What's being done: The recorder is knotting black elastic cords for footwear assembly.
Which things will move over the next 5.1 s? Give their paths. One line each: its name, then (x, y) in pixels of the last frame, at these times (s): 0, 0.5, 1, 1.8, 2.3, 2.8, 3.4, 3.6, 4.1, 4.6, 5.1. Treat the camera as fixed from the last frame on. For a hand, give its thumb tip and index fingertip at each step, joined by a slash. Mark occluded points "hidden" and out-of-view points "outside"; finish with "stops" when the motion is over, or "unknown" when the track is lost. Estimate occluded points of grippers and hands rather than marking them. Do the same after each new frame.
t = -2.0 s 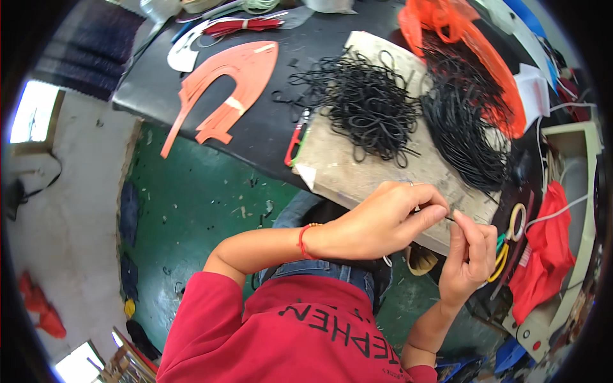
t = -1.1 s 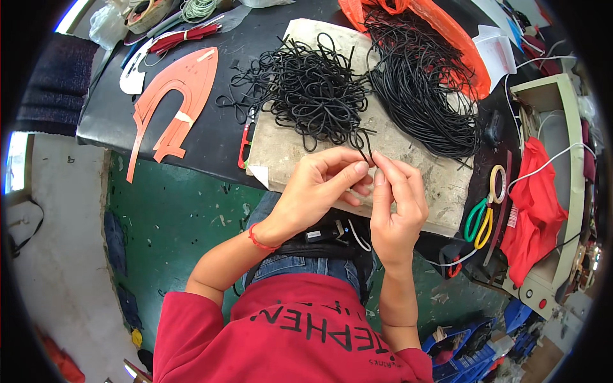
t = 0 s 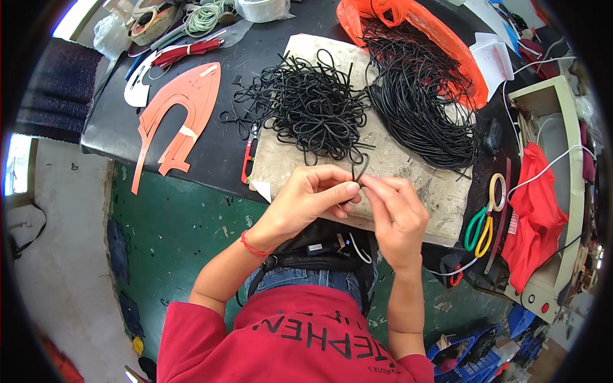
black elastic cord: (356, 179) (371, 182) (361, 178) (362, 202) (368, 199) (375, 199) (377, 189) (373, 183) (369, 182) (371, 192) (370, 200)
left hand: (351, 184)/(355, 185) (357, 190)/(367, 177) (353, 183)/(354, 169) (359, 211)/(359, 189) (366, 208)/(362, 203) (371, 209)/(373, 203) (374, 200)/(376, 199) (368, 190)/(370, 194) (365, 185)/(367, 191) (370, 185)/(376, 189) (368, 191)/(373, 202)
right hand: (374, 192)/(374, 180) (376, 197)/(372, 188) (364, 195)/(365, 192) (373, 181)/(370, 183) (376, 185)/(376, 204) (386, 181)/(386, 202) (390, 176)/(390, 185) (381, 189)/(378, 186) (381, 195)/(375, 186) (388, 179)/(386, 166) (393, 179)/(382, 186)

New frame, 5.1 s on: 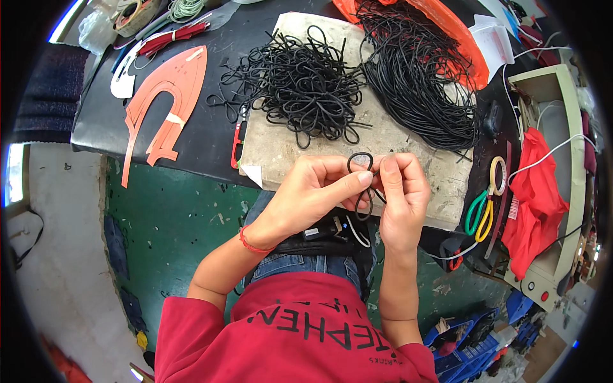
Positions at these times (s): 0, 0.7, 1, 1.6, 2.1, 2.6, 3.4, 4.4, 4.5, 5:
black elastic cord: (367, 183) (409, 175) (410, 181) (459, 286) (422, 279) (379, 183) (369, 163) (362, 157) (362, 158) (364, 173)
left hand: (365, 173)/(371, 185) (390, 173)/(389, 169) (402, 181)/(396, 183) (448, 282)/(443, 274) (411, 281)/(414, 268) (345, 142)/(372, 175) (365, 168)/(364, 164) (351, 159)/(362, 153) (352, 156)/(363, 152) (363, 178)/(366, 176)
right hand: (391, 160)/(380, 168) (408, 171)/(402, 175) (418, 195)/(405, 195) (460, 301)/(452, 298) (437, 287)/(426, 281) (427, 185)/(386, 174) (376, 174)/(371, 167) (385, 159)/(376, 160) (385, 155)/(375, 160) (373, 158)/(374, 175)

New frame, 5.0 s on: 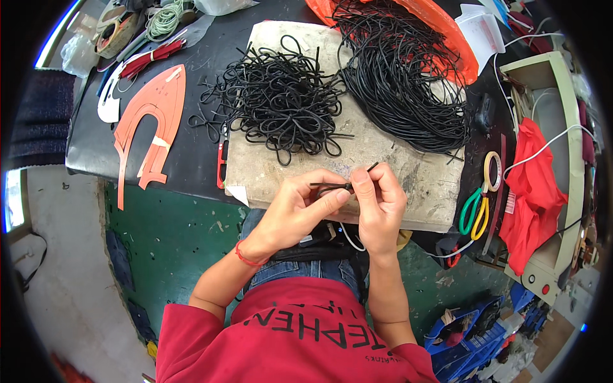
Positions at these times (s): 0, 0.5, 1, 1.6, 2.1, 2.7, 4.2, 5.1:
black elastic cord: (348, 186) (306, 106) hidden hidden hidden hidden hidden hidden
black elastic cord: hidden hidden (394, 181) (369, 154) (370, 160) (354, 170) (356, 176) (361, 199)
left hand: (346, 192)/(350, 188) (295, 126)/(284, 125) (361, 186)/(373, 172) (354, 165)/(364, 153) (357, 173)/(365, 163) (349, 175)/(352, 173) (351, 188)/(343, 168) (355, 211)/(353, 201)
right hand: (357, 169)/(359, 186) (382, 127)/(388, 124) (416, 184)/(425, 178) (375, 172)/(377, 162) (371, 182)/(375, 171) (370, 181)/(370, 170) (364, 176)/(377, 160) (374, 177)/(368, 191)

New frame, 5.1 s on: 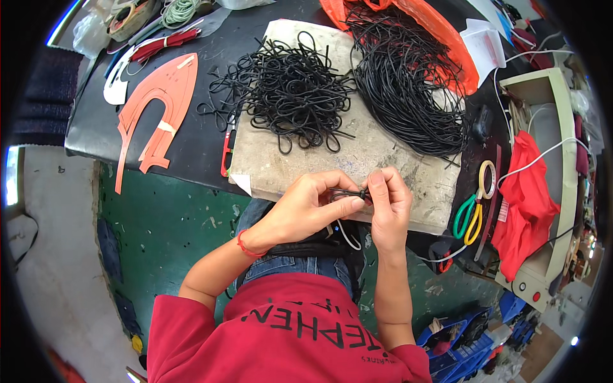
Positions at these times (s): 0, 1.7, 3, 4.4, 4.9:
black elastic cord: (362, 194) (363, 165) (353, 185) hidden hidden
left hand: (356, 205)/(354, 197) (349, 169)/(350, 164) (349, 178)/(351, 183) (352, 141)/(363, 108) (363, 188)/(368, 182)
right hand: (376, 174)/(369, 187) (369, 172)/(365, 169) (374, 158)/(358, 159) (422, 144)/(425, 134) (416, 175)/(426, 162)

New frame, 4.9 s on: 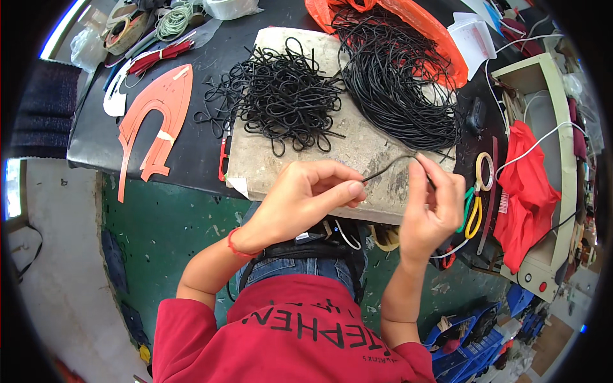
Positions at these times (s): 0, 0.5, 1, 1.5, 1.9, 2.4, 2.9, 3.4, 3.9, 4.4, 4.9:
black elastic cord: (388, 166) (349, 151) (322, 171) (347, 163) (333, 153) (341, 163) (343, 172) (343, 168) (345, 192) (339, 194) (352, 189)
left hand: (354, 186)/(360, 180) (346, 164)/(352, 157) (309, 140)/(318, 145) (340, 168)/(347, 162) (332, 162)/(338, 161) (328, 170)/(338, 160) (331, 173)/(344, 164) (340, 176)/(337, 158) (337, 200)/(339, 181) (334, 201)/(334, 194) (344, 200)/(347, 199)
right hand: (407, 170)/(416, 156) (362, 172)/(362, 157) (361, 179)/(362, 170) (356, 167)/(362, 161) (360, 170)/(365, 160) (349, 182)/(346, 172) (350, 200)/(342, 187) (345, 176)/(353, 179) (351, 174)/(356, 176) (345, 180)/(346, 185) (363, 166)/(362, 186)

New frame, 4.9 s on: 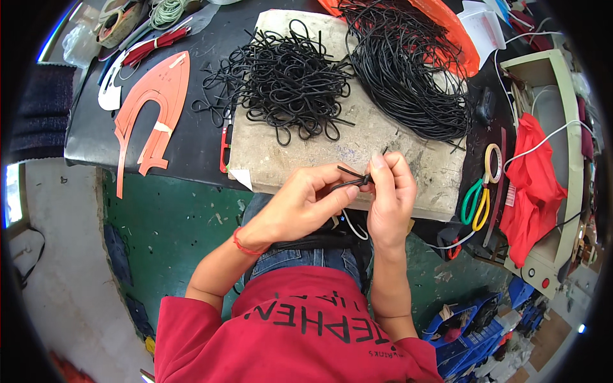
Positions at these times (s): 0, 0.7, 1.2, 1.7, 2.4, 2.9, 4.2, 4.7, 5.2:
black elastic cord: (364, 179) (354, 175) (351, 173) (357, 186) (355, 162) hidden hidden hidden hidden
black elastic cord: hidden hidden hidden hidden hidden hidden (352, 128) (350, 136) (328, 153)
left hand: (355, 191)/(358, 190) (347, 179)/(349, 178) (348, 165)/(354, 166) (354, 181)/(355, 188) (344, 161)/(348, 154) (318, 127)/(316, 115) (350, 150)/(359, 148) (346, 145)/(358, 141) (317, 125)/(329, 130)
right hand: (376, 155)/(375, 176) (365, 161)/(363, 170) (374, 153)/(368, 147) (375, 142)/(357, 162) (376, 151)/(364, 150) (387, 136)/(380, 128) (376, 154)/(378, 141) (361, 164)/(362, 145) (368, 166)/(369, 154)

